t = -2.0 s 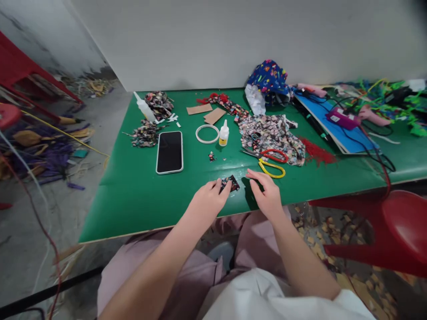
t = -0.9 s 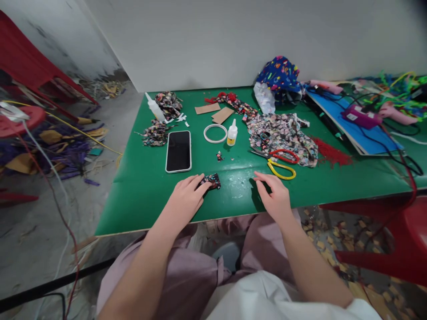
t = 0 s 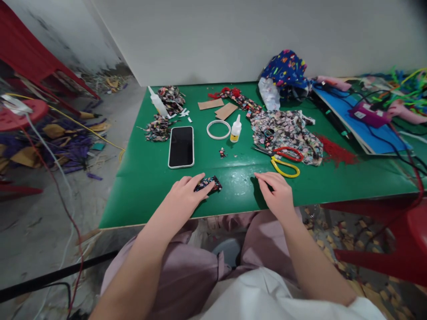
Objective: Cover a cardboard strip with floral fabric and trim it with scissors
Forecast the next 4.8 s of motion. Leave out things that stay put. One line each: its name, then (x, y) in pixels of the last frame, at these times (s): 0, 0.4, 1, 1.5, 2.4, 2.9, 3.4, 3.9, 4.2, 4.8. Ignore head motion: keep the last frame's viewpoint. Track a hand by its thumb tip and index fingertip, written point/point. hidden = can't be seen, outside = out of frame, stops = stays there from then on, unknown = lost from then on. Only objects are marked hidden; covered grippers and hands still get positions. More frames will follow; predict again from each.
floral fabric-covered cardboard strip: (208, 185) (209, 186) (213, 184) (215, 182) (221, 152) (240, 140) (214, 143) (210, 140) (205, 142) (206, 144)
left hand: (202, 195)/(213, 184) (199, 197)/(213, 187) (206, 195)/(217, 184) (208, 194)/(218, 183) (226, 149)/(234, 147) (251, 125)/(253, 130) (227, 130)/(228, 137) (224, 137)/(228, 148) (219, 140)/(223, 150) (222, 143)/(223, 151)
right hand: (261, 180)/(254, 176) (261, 181)/(255, 176) (259, 181)/(253, 177) (259, 182)/(253, 177) (239, 105)/(228, 121) (249, 88)/(258, 114) (220, 88)/(229, 118) (228, 111)/(236, 122) (223, 114)/(230, 125) (223, 126)/(232, 135)

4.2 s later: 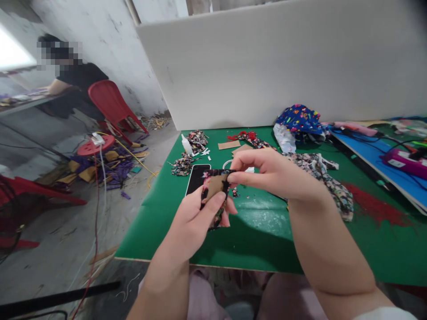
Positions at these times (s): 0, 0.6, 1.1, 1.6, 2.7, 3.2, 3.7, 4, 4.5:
left hand: (227, 195)/(231, 202) (230, 196)/(232, 200) (229, 191)/(233, 204) (228, 192)/(232, 206) (224, 183)/(232, 195) (202, 173)/(208, 193) (205, 176)/(208, 198) (212, 180)/(213, 197) (221, 184)/(222, 180)
right hand: (230, 178)/(237, 183) (230, 185)/(239, 192) (233, 160)/(226, 178) (223, 179)/(230, 188) (214, 171)/(225, 181) (207, 176)/(227, 184) (220, 187)/(225, 190) (220, 184)/(225, 188) (288, 196)/(280, 192)

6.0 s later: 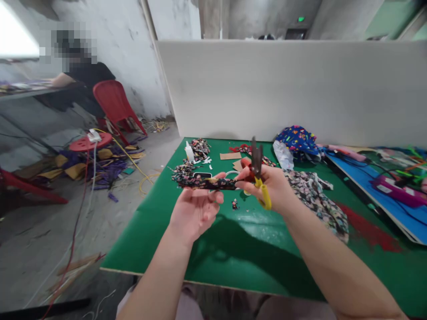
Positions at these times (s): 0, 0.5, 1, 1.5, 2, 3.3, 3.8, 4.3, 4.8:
floral fabric-covered cardboard strip: (209, 183) (197, 176) (160, 181) (162, 186) (158, 189) (155, 190) (177, 199) (223, 206) (205, 203)
scissors with red and yellow handles: (258, 175) (238, 180) (247, 190) (245, 198) (246, 200) (246, 204) (267, 197) (282, 207) (256, 209)
left hand: (205, 185)/(217, 185) (200, 176)/(193, 184) (167, 181)/(165, 190) (178, 188)/(178, 190) (177, 194)/(177, 193) (175, 194)/(177, 193) (188, 211)/(193, 191) (230, 214)/(228, 201) (210, 197)/(213, 198)
right hand: (234, 185)/(237, 182) (222, 189)/(226, 181) (239, 230)/(261, 197) (236, 229)/(261, 203) (240, 243)/(262, 205) (239, 236)/(260, 211) (256, 229)/(263, 202) (257, 209)/(259, 204) (253, 207)/(257, 203)

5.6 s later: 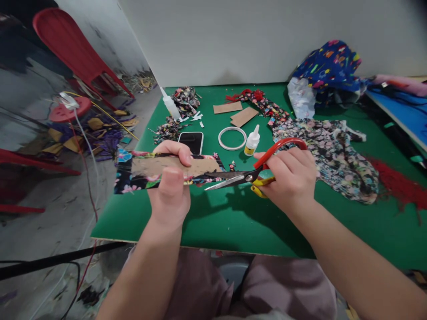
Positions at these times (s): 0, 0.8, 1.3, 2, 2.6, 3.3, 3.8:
floral fabric-covered cardboard strip: (168, 171) (171, 168) (185, 156) (181, 147) (188, 146) (190, 146) (180, 143)
scissors with red and yellow handles: (256, 175) (254, 176) (276, 163) (254, 171) stops
left hand: (168, 163)/(189, 164) (170, 160)/(190, 162) (198, 156)/(200, 138) (183, 148)/(184, 142) (192, 146)/(192, 144) (195, 145)/(193, 143) (183, 143)/(184, 140)
right hand: (255, 168)/(259, 165) (253, 169)/(260, 169) (246, 171)/(263, 156) (235, 189)/(255, 171) (240, 177)/(259, 171) (244, 171)/(265, 175) (236, 188)/(256, 166)

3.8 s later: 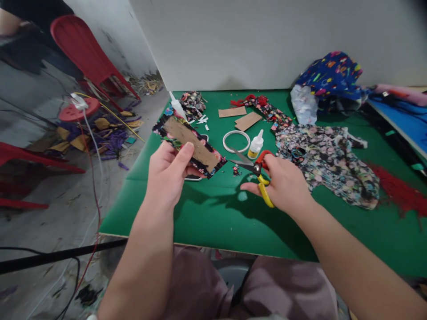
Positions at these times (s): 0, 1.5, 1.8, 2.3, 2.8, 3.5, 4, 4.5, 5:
floral fabric-covered cardboard strip: (190, 145) (193, 147) (195, 148) (196, 147) (207, 171) (193, 190) (194, 190) stops
scissors with red and yellow handles: (259, 172) (254, 170) (254, 170) (268, 167) (264, 167) (258, 173) (257, 176) stops
left hand: (193, 145)/(193, 142) (199, 146)/(197, 145) (199, 146)/(198, 146) (198, 144)/(199, 144) (214, 166)/(217, 150) (203, 191)/(211, 163) (204, 189)/(214, 164) stops
right hand: (240, 189)/(260, 169) (248, 175)/(263, 171) (250, 173)/(266, 171) (253, 168)/(268, 173) (249, 172)/(264, 162) (264, 168)/(261, 163) (258, 171)/(260, 166) (255, 172)/(259, 167) (261, 169)/(260, 168)

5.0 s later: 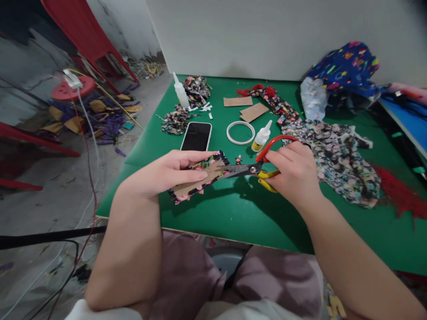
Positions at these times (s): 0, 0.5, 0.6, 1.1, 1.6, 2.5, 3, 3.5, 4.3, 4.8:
scissors with red and yellow handles: (258, 169) (278, 163) (270, 164) (260, 169) (259, 170) (258, 171) (259, 170) (266, 169) (261, 170) (260, 170)
right hand: (266, 161)/(265, 161) (263, 163)/(270, 156) (255, 170)/(267, 157) (253, 171)/(267, 162) (263, 163)/(267, 165) (264, 162)/(266, 165) (267, 162)/(268, 166) (252, 175)/(260, 155) (260, 164)/(264, 163) (262, 164)/(267, 166)

